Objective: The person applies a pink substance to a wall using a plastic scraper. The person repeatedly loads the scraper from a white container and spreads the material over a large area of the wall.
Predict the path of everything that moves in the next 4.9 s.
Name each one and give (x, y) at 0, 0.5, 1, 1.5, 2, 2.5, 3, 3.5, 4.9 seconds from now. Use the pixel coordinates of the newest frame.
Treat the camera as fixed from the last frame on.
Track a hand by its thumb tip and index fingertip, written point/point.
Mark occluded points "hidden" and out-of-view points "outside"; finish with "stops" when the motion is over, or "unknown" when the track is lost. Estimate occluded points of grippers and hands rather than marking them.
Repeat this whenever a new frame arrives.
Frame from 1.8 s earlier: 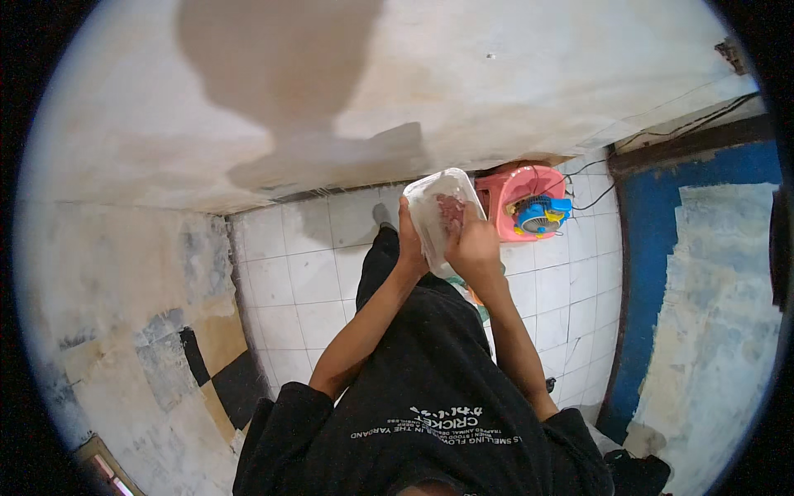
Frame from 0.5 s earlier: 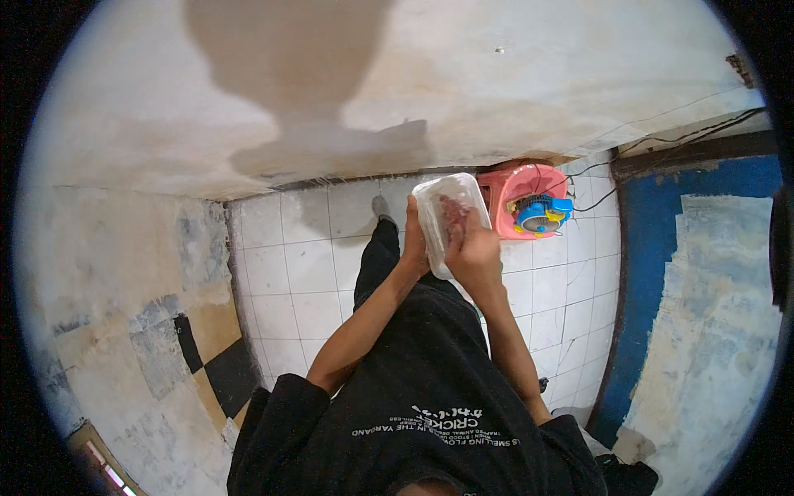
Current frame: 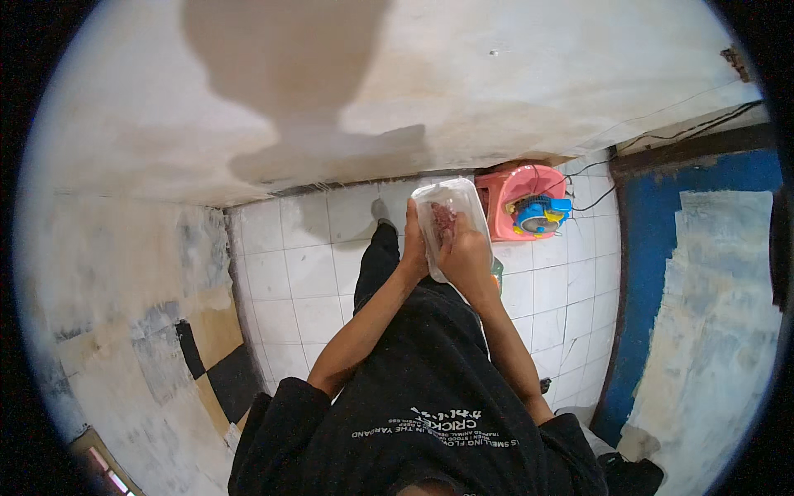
white plastic container: (449, 227) (449, 226) (448, 225) (448, 224) (442, 205) (442, 184) (340, 204) (301, 217) (295, 214)
red plastic scraper: (444, 224) (443, 226) (448, 223) (443, 219) (467, 213) (474, 196) (473, 162) (430, 155) (444, 157)
left hand: (405, 201)/(445, 203) (408, 200)/(448, 204) (407, 197)/(447, 199) (403, 198)/(442, 203) (406, 175)/(446, 179) (412, 156)/(443, 160) (309, 188)/(332, 183) (270, 205)/(292, 198) (265, 203)/(285, 193)
right hand: (437, 230)/(454, 222) (448, 229)/(454, 221) (440, 228)/(452, 207) (434, 230)/(445, 216) (472, 218)/(473, 210) (484, 204)/(480, 198) (472, 165)/(471, 163) (431, 154)/(422, 158) (456, 150)/(449, 151)

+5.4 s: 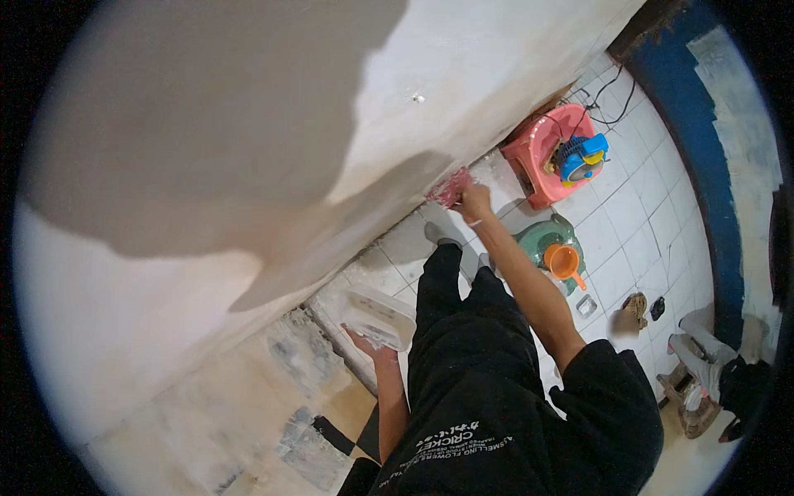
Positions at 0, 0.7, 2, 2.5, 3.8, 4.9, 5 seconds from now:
white plastic container: (378, 317) (381, 326) (363, 356) (356, 341) (358, 332) stops
red plastic scraper: (452, 188) (408, 165) (442, 160) (449, 156) (475, 140) (500, 147) (496, 130)
left hand: (342, 327)/(355, 308) (348, 340)/(356, 318) (341, 371)/(347, 348) (330, 351)/(337, 330) (334, 345)/(340, 323) stops
right hand: (451, 188)/(449, 189) (411, 167)/(406, 162) (454, 156)/(450, 160) (451, 147)/(449, 147) (478, 130)/(472, 134) (506, 143)/(505, 143) (497, 129)/(495, 127)

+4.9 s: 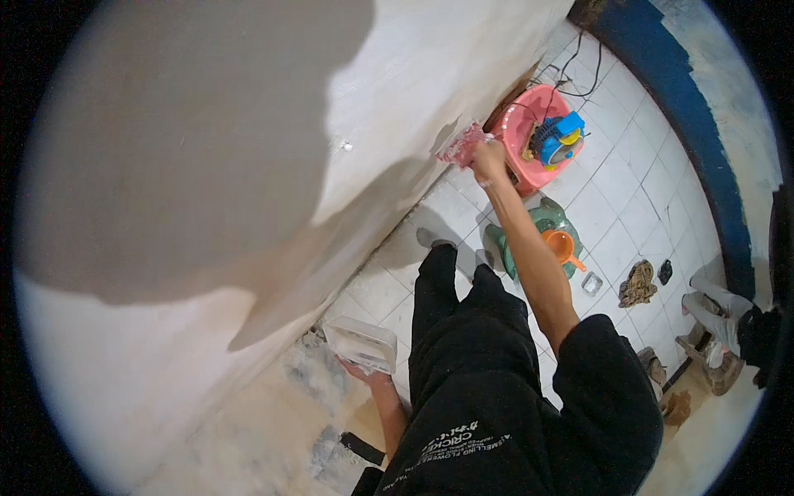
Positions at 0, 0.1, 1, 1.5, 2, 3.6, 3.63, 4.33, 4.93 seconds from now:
red plastic scraper: (464, 146) (455, 131) (448, 177) (424, 144) (452, 158) (468, 102) (465, 95) (472, 80) (495, 112)
right hand: (469, 141)/(468, 141) (456, 129)/(454, 128) (462, 188)/(457, 178) (424, 142)/(422, 146) (459, 164)/(455, 155) (481, 108)/(478, 98) (476, 105)/(473, 98) (484, 63)/(482, 73) (507, 97)/(496, 93)

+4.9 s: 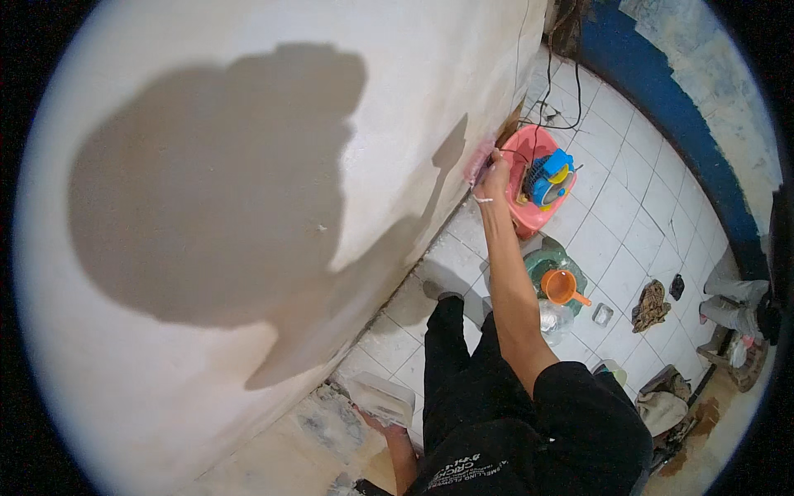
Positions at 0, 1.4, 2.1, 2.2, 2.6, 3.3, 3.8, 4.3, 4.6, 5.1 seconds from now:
white plastic container: (381, 399) (379, 399) (416, 373) (410, 381) (403, 406) (410, 406) (409, 400) (407, 404) (409, 401) (385, 432)
red plastic scraper: (481, 165) (497, 275) (441, 189) (391, 148) (417, 191) (407, 202) (425, 200) (467, 240) (465, 300) (377, 441)
left hand: (356, 409)/(363, 389) (356, 403)/(362, 387) (382, 382)/(389, 362) (379, 388)/(386, 368) (375, 415)/(380, 394) (382, 418)/(385, 397) (384, 413)/(388, 391) (379, 413)/(383, 392) (379, 412)/(385, 392) (351, 439)/(362, 414)
right hand: (491, 148)/(480, 145) (502, 273)/(500, 277) (458, 183)/(450, 170) (417, 137)/(415, 132) (430, 173)/(435, 174) (405, 200)/(414, 184) (420, 197)/(427, 179) (464, 232)/(469, 225) (470, 301)/(472, 293) (379, 445)/(382, 432)

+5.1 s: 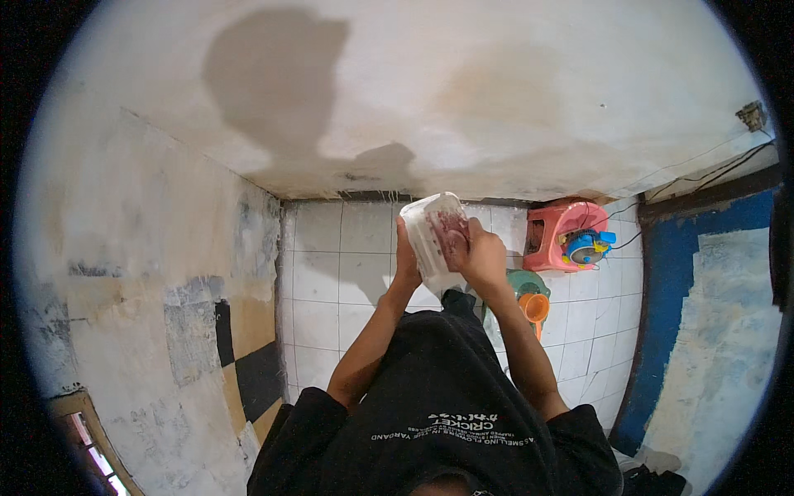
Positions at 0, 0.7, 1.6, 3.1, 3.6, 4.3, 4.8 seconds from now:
white plastic container: (435, 241) (388, 246) (334, 220) (330, 254) (384, 241) (399, 217) (379, 270)
red plastic scraper: (450, 232) (379, 244) (318, 217) (318, 248) (371, 233) (436, 212) (429, 177)
left hand: (396, 217)/(432, 209) (348, 233)/(382, 224) (297, 212)/(326, 201) (302, 234)/(332, 234) (350, 226)/(377, 224) (371, 211)/(389, 208) (352, 264)/(366, 260)
right hand: (456, 234)/(465, 228) (379, 241)/(390, 236) (319, 211)/(327, 205) (318, 251)/(324, 251) (372, 231)/(382, 235) (443, 213)/(440, 209) (437, 176)/(433, 172)

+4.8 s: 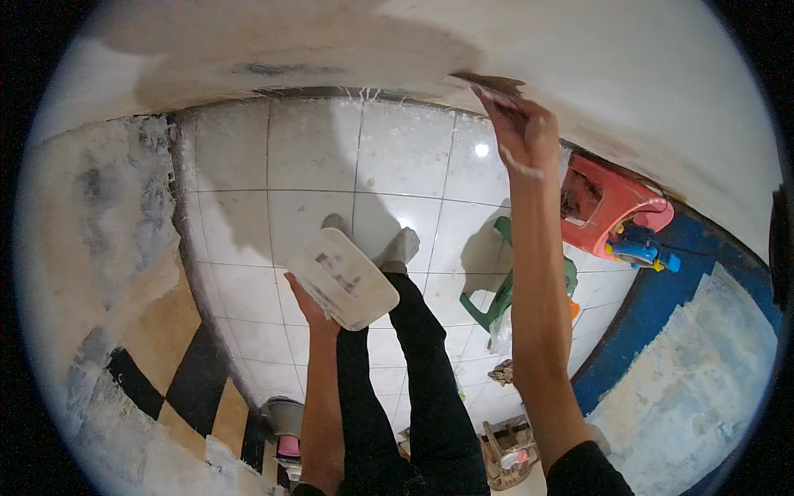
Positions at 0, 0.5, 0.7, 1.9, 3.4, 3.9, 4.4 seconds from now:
white plastic container: (342, 279) (391, 255) (392, 249) (390, 248) (394, 255) stops
red plastic scraper: (494, 92) (499, 92) (487, 126) (489, 98) (527, 116) (527, 115) (485, 99)
left hand: (286, 274)/(313, 249) (340, 247)/(371, 231) (338, 244)/(366, 226) (334, 242)/(361, 225) (342, 244)/(367, 230) (347, 241)/(376, 227) (339, 248)/(366, 233)
right hand: (520, 96)/(506, 81) (517, 100)/(509, 87) (505, 131)/(496, 115) (507, 111)/(498, 94) (543, 124)/(538, 104) (562, 123)/(543, 102) (506, 104)/(498, 95)

